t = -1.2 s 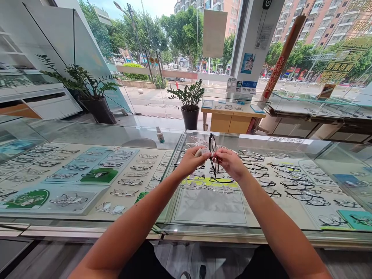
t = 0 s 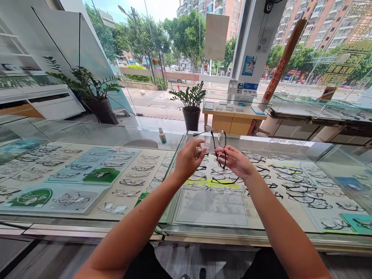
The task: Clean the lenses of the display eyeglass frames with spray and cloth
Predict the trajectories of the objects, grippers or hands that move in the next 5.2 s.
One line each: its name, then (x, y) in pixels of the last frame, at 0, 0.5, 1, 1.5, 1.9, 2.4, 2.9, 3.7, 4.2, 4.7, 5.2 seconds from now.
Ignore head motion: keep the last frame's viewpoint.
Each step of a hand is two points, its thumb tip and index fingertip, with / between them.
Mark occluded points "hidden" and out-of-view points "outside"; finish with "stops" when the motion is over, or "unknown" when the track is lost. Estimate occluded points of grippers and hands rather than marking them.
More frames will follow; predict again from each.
black half-rim eyeglasses: (219, 146) (225, 146) (235, 140) (234, 140) (236, 139) (235, 139) (233, 142) (213, 155) (216, 152) (220, 150) (223, 149)
beige cleaning cloth: (198, 152) (209, 159) (180, 146) (163, 158) stops
small spray bottle: (162, 136) (162, 136) (162, 136) (162, 136) (162, 136) (164, 132) (199, 140) (198, 147) (200, 149) (185, 142) (143, 141)
left hand: (204, 149)/(204, 143) (216, 161)/(217, 160) (183, 139)/(182, 138) (169, 151)/(164, 149) (172, 141)/(168, 136) (174, 137)/(171, 131) (199, 144)/(193, 131) (204, 144)/(200, 156) (206, 147)/(201, 156) (183, 133)/(185, 144) (151, 142)/(148, 140)
right hand: (224, 148)/(225, 152) (230, 145)/(229, 148) (239, 140)/(239, 142) (238, 141)/(238, 143) (239, 142)/(238, 143) (238, 141)/(236, 142) (236, 143)/(235, 144) (213, 156)/(217, 160) (218, 152)/(220, 156) (222, 149)/(225, 152) (224, 148)/(226, 151)

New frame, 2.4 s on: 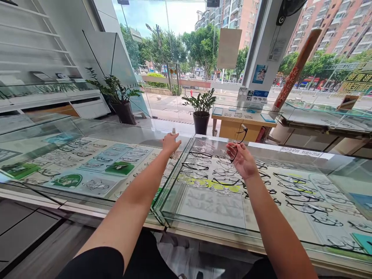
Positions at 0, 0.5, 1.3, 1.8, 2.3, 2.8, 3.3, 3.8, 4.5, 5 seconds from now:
black half-rim eyeglasses: (237, 143) (234, 146) (215, 157) (218, 154) (222, 153) (224, 152) (224, 152) (224, 152) (226, 150) (227, 149)
beige cleaning cloth: (175, 155) (175, 155) (175, 155) (175, 155) (175, 155) (175, 155) (175, 155) (175, 157) (178, 141) (211, 155)
small spray bottle: (174, 133) (201, 142) (200, 147) (201, 148) (190, 143) (156, 140) stops
left hand: (182, 139)/(180, 134) (203, 146)/(199, 134) (208, 146)/(204, 157) (209, 149)/(205, 157) (190, 136)/(191, 145) (163, 142)/(160, 140) (171, 137)/(167, 132) (177, 154)/(173, 152) (180, 134)/(176, 136) (214, 150)/(206, 154)
right hand: (238, 145)/(237, 146) (236, 146)/(236, 148) (214, 157)/(218, 161) (219, 154)/(222, 158) (223, 152)/(226, 155) (225, 151)/(228, 154) (225, 151)/(228, 154) (225, 152)/(227, 154) (227, 150)/(229, 152) (226, 149)/(226, 152)

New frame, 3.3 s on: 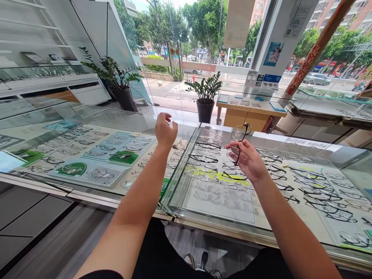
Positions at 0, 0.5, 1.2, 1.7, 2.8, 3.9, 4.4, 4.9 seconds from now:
beige cleaning cloth: (176, 146) (180, 146) (185, 129) (227, 148) (233, 151) (231, 154) stops
left hand: (174, 125)/(170, 120) (181, 143)/(176, 141) (185, 122)/(180, 124) (227, 141)/(215, 144) (230, 146)/(223, 151) (232, 152)/(227, 160) (234, 153)/(235, 152) (234, 155)/(236, 154)

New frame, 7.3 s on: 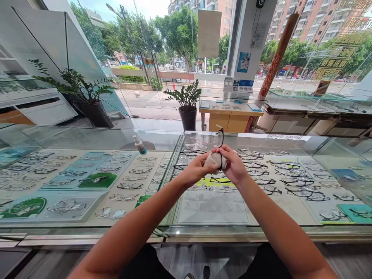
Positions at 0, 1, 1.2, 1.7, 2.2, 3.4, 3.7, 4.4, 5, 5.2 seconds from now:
black half-rim eyeglasses: (219, 148) (218, 149) (219, 149) (217, 151) (213, 156) stops
beige cleaning cloth: (214, 162) (210, 163) (212, 164) (205, 150) (204, 153) stops
left hand: (221, 166)/(219, 162) (217, 155)/(216, 163) (215, 154)/(216, 165) (201, 142)/(209, 146) (203, 144)/(212, 151) (211, 154)/(209, 153) (205, 145)/(206, 155) (213, 157)/(208, 152) stops
right hand: (219, 148)/(220, 152) (216, 151)/(214, 155) (219, 149)/(216, 151) (218, 151)/(218, 155) (213, 157)/(214, 161) (212, 158)/(213, 163) (208, 161)/(212, 166) (209, 159)/(210, 163) (211, 159)/(209, 161) (210, 160)/(207, 161)

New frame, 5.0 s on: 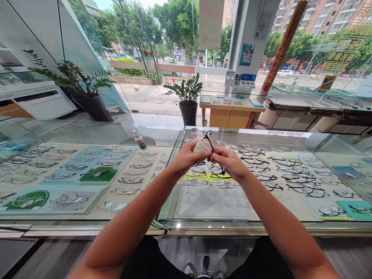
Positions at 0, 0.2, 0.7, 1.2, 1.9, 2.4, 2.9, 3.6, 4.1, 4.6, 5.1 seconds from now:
black half-rim eyeglasses: (212, 153) (212, 153) (209, 154) (210, 154) (212, 153) (209, 154) (223, 138) (229, 145) (225, 142) (205, 105) (203, 85)
beige cleaning cloth: (202, 147) (202, 147) (199, 150) (200, 147) (202, 148) (200, 150) (191, 137) hidden hidden (135, 94) (142, 96)
left hand: (213, 153)/(212, 149) (215, 154)/(211, 150) (205, 139)/(207, 152) (211, 153)/(208, 150) (210, 151)/(210, 149) (203, 136)/(206, 149) (207, 132)/(204, 135) (228, 154)/(229, 129) (218, 149)/(219, 123) (190, 123)/(159, 71) (195, 103)/(156, 60)
right hand: (212, 154)/(210, 157) (211, 155)/(208, 156) (208, 156)/(207, 160) (210, 155)/(208, 158) (212, 154)/(209, 157) (209, 155)/(208, 160) (231, 138)/(230, 144) (234, 145)/(231, 151) (234, 135)/(228, 149) (270, 79)/(264, 109) (228, 112)/(253, 71)

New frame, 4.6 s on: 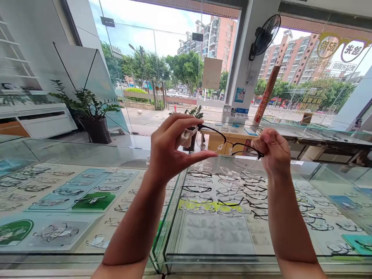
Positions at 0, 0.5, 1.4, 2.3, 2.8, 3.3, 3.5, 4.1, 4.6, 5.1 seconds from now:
black half-rim eyeglasses: (227, 142) (227, 129) (229, 130) (230, 132) stops
beige cleaning cloth: (187, 136) (189, 136) (197, 136) (200, 140) stops
left hand: (219, 154)/(205, 124) (219, 140)/(202, 117) (219, 137)/(208, 121) (221, 139)/(212, 125) stops
right hand: (270, 129)/(266, 144) (242, 147)/(258, 123) (242, 141)/(250, 127) (240, 142)/(245, 129) stops

